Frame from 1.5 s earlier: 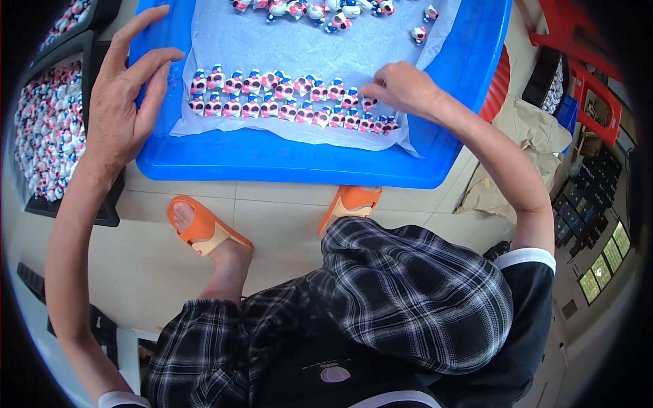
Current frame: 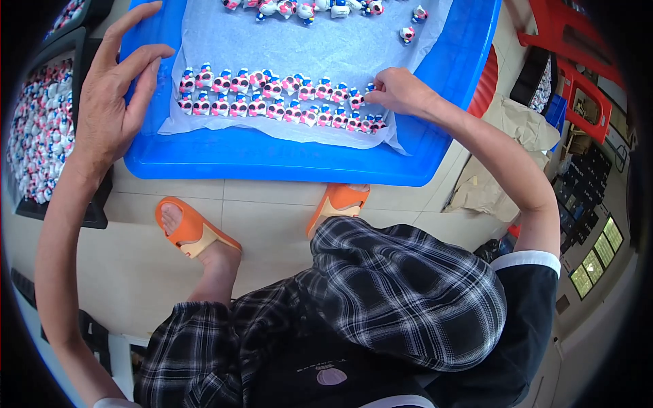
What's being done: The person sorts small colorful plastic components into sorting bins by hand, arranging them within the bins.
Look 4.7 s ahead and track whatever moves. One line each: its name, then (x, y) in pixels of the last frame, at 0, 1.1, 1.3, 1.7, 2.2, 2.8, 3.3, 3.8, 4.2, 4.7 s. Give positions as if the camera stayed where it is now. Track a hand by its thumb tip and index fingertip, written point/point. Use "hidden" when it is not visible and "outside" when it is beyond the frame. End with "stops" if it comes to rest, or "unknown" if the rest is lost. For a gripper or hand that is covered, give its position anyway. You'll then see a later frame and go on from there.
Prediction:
white, pink and blue figurine: (407, 35) (381, 95) hidden hidden hidden hidden (397, 111) stops
left hand: (143, 61)/(163, 52) (147, 54)/(163, 42) (156, 58)/(160, 34) (313, 81)/(311, 73) (352, 95)/(356, 90) (341, 97)/(342, 89) (290, 72)/(296, 63) (275, 83)/(285, 68) (236, 81)/(248, 69) (218, 85)/(228, 68)
right hand: (372, 97)/(383, 93) (389, 98)/(383, 93) (392, 101)/(391, 93) (383, 103)/(387, 100) (384, 99)/(381, 98) (384, 100)/(379, 97) (367, 101)/(360, 95) (337, 103)/(332, 88) (291, 89)/(286, 74) (257, 86)/(254, 71)

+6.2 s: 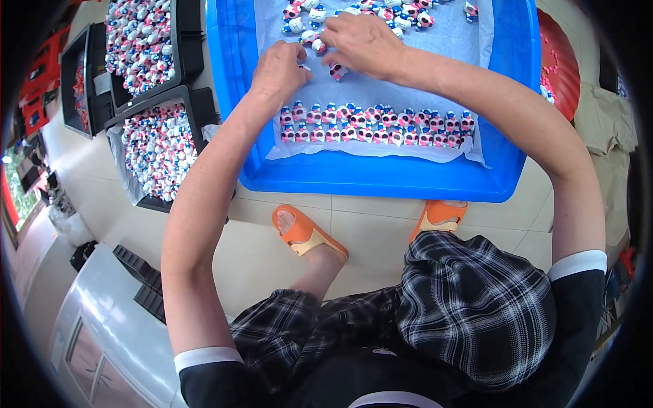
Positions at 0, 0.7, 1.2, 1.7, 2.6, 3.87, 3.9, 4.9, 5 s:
white, pink and blue figurine: (338, 71) (318, 76) (311, 91) stops
white, pink and blue figurine: (305, 71) (299, 87) hidden hidden (294, 95) (294, 95) (294, 95) (294, 95) hidden
white, pink and blue figurine: hidden hidden hidden hidden hidden (347, 43) (346, 42) (327, 91) (327, 91)
left hand: (304, 74)/(300, 57) (292, 83)/(299, 78) (281, 93)/(290, 91) (286, 97)/(287, 96) (296, 130)/(298, 128) (294, 117)/(295, 109) (295, 117)/(296, 110) (301, 114)/(299, 97) (304, 107)/(302, 95)
right hand: (330, 58)/(330, 42) (319, 74)/(317, 67) (313, 88)/(314, 79) (311, 95)/(303, 79) (340, 75)/(335, 64) (361, 39)/(359, 32) (361, 42)/(356, 35) (347, 52)/(336, 48) (359, 68)/(341, 70)

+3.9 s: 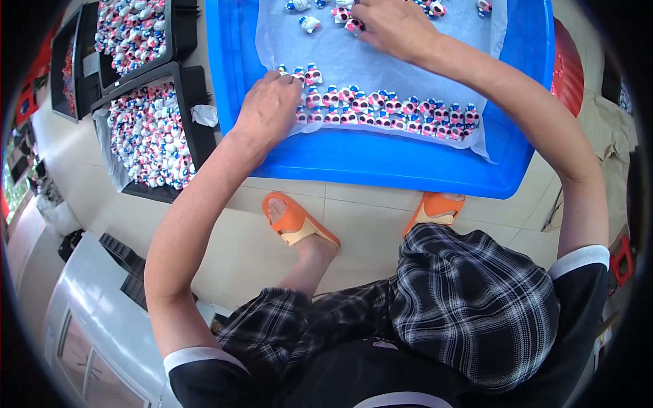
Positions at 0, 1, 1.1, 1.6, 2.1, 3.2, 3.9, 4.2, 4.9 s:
white, pink and blue figurine: (353, 24) (329, 74) (329, 74) (329, 74) hidden hidden hidden hidden hidden
white, pink and blue figurine: hidden hidden (372, 23) (372, 23) (372, 58) (367, 74) (366, 75) (364, 80) hidden
white, pink and blue figurine: hidden hidden hidden hidden hidden (373, 8) (387, 66) (386, 75) (382, 82)
white, pink and blue figurine: hidden hidden hidden hidden hidden hidden (400, 19) (400, 19) (404, 46)
left hand: (291, 100)/(293, 92) (298, 97)/(297, 79) (302, 89)/(300, 77) (318, 83)/(322, 67) (337, 83)/(340, 66) (358, 81)/(371, 63) (362, 84)/(369, 64) (363, 86)/(365, 68) (378, 87)/(381, 70)
right hand: (367, 26)/(362, 19) (351, 35)/(340, 31) (362, 52)/(344, 53) (358, 77)/(339, 72) (377, 55)/(369, 51) (390, 25)/(378, 19) (393, 71)/(393, 60) (384, 87)/(401, 76) (406, 55)/(407, 38)

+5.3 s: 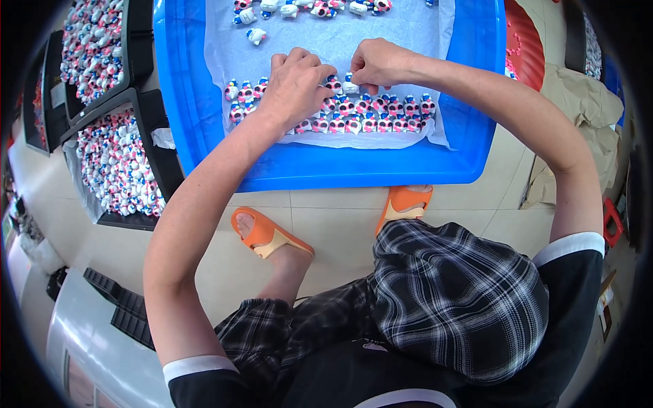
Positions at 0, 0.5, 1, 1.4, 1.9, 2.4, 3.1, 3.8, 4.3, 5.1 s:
white, pink and blue figurine: (256, 37) (256, 37) (256, 37) (259, 37) (263, 38) (317, 56) (370, 77) hidden hidden hidden
white, pink and blue figurine: hidden hidden hidden (323, 10) (361, 61) (363, 78) (380, 80) (381, 85) hidden hidden
white, pink and blue figurine: hidden hidden hidden hidden hidden hidden hidden hidden (351, 27) (400, 82)
left hand: (329, 91)/(332, 72) (328, 92)/(331, 72) (329, 92)/(332, 72) (286, 47)/(278, 30) (270, 40)/(265, 26) (317, 53)/(317, 47) (371, 84)/(368, 69) (365, 7)/outside (356, 27)/(358, 8) (399, 89)/(392, 79)
right hand: (360, 79)/(363, 82) (342, 82)/(348, 83) (356, 95)/(358, 75) (329, 14)/(325, 4) (367, 58)/(361, 54) (368, 78)/(355, 61) (388, 85)/(375, 63) (379, 10)/(385, 12) (398, 86)/(378, 69) (417, 82)/(404, 75)

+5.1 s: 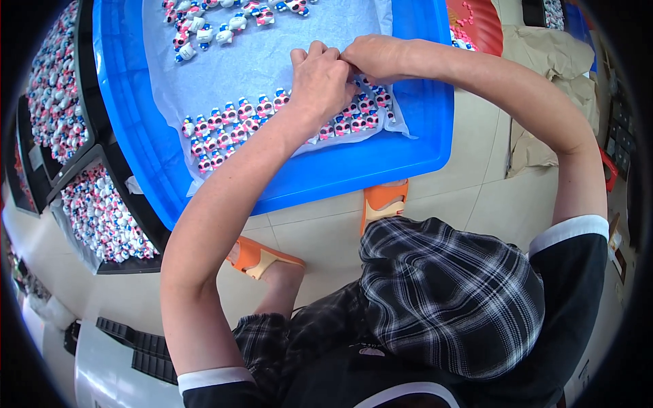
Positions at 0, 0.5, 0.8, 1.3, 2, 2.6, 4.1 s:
white, pink and blue figurine: outside outside outside (371, 13) (374, 45) (375, 65) (380, 78)
left hand: (354, 86)/(346, 78) (346, 88)/(348, 83) (348, 88)/(344, 82) (354, 89)/(348, 80) (352, 80)/(348, 68) (367, 91)/(360, 73) (363, 92)/(351, 76)
right hand: (372, 75)/(358, 70) (375, 83)/(363, 77) (379, 84)/(374, 73) (358, 25)/(356, 18) (370, 32)/(365, 29) (379, 54)/(369, 47) (366, 72)/(372, 68)

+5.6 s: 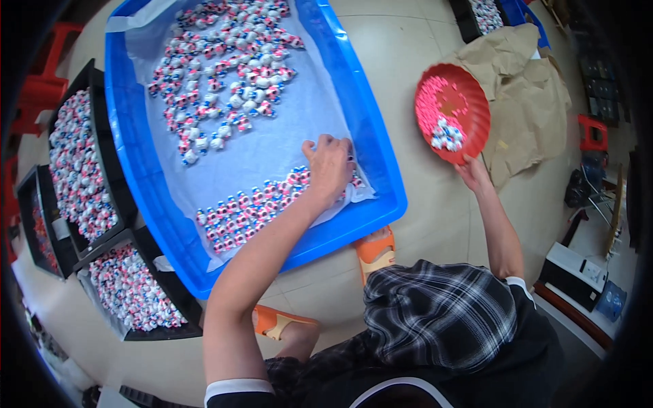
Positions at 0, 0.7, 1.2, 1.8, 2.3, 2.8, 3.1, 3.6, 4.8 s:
blue plastic tray: (255, 138) (243, 117) (243, 123) (259, 134) (244, 129) (251, 126) stops
red fluted bowl: (452, 112) (457, 131) stops
white, pink and blue figurine: hidden hidden hidden (198, 85) (198, 85) (198, 85) (198, 87) (198, 90) (158, 110)
left hand: (349, 164)/(348, 148) (191, 271)/(169, 262) (149, 247)/(143, 239) (102, 156)/(95, 145) (99, 122)/(87, 108) (209, 230)/(209, 218) (189, 160)/(193, 154) (220, 110)/(216, 101) (197, 132)/(199, 123)
right hand: (464, 152)/(459, 149) (314, 20)/(321, 24) (344, 69)/(346, 58) (364, 164)/(366, 154) (371, 159)/(372, 170) (220, 70)/(211, 64) (212, 82)/(204, 83) (203, 89)/(209, 84) (185, 102)/(174, 105)

